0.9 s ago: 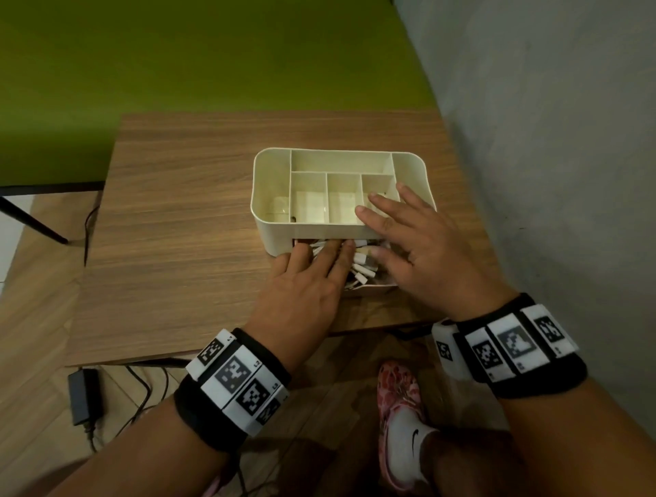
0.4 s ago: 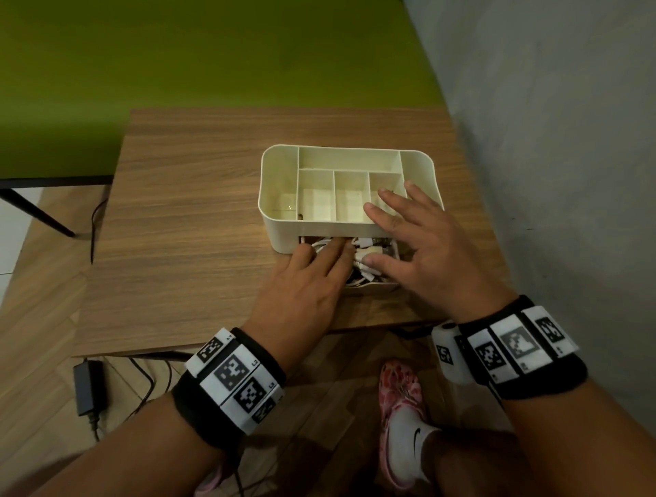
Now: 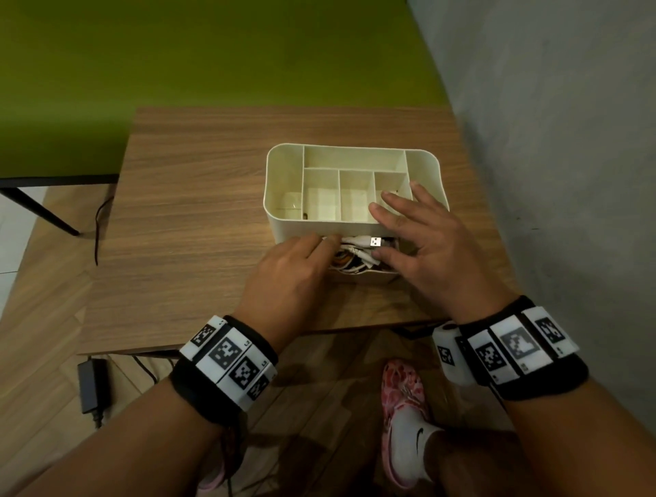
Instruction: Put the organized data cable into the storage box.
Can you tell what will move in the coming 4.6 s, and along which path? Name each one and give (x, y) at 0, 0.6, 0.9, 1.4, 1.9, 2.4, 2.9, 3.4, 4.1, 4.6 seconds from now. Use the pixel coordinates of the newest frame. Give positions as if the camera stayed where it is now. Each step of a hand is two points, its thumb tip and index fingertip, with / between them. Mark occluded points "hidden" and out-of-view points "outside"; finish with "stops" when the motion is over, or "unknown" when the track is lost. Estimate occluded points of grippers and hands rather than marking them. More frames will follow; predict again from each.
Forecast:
cream compartment storage box: (356, 194) (356, 195) (356, 194) (352, 188) (352, 188) (353, 192) (354, 199) (353, 200) (351, 200) (351, 211)
small pinkish drawer: (352, 270) (352, 265) (354, 264) (354, 262) (349, 257) (350, 258) (351, 261) (348, 260) (350, 252) (345, 264)
bundle of white data cables: (355, 255) (358, 252) (352, 250) (354, 247) (346, 240) (355, 246) (358, 250) (347, 250) stops
left hand: (320, 268)/(329, 244) (335, 265)/(339, 249) (339, 275)/(352, 242) (338, 275)/(350, 238) (338, 274)/(350, 229) (328, 294)/(331, 240) (334, 266)/(334, 245) (319, 259)/(300, 173) (314, 245)/(299, 166) (311, 257)/(306, 175)
right hand: (375, 252)/(376, 202) (378, 235)/(376, 206) (373, 250)/(374, 210) (369, 274)/(367, 248) (392, 232)/(391, 196) (418, 231)/(396, 207) (415, 239)/(392, 219) (407, 248)/(390, 219) (383, 258)/(398, 206) (380, 271)/(378, 206)

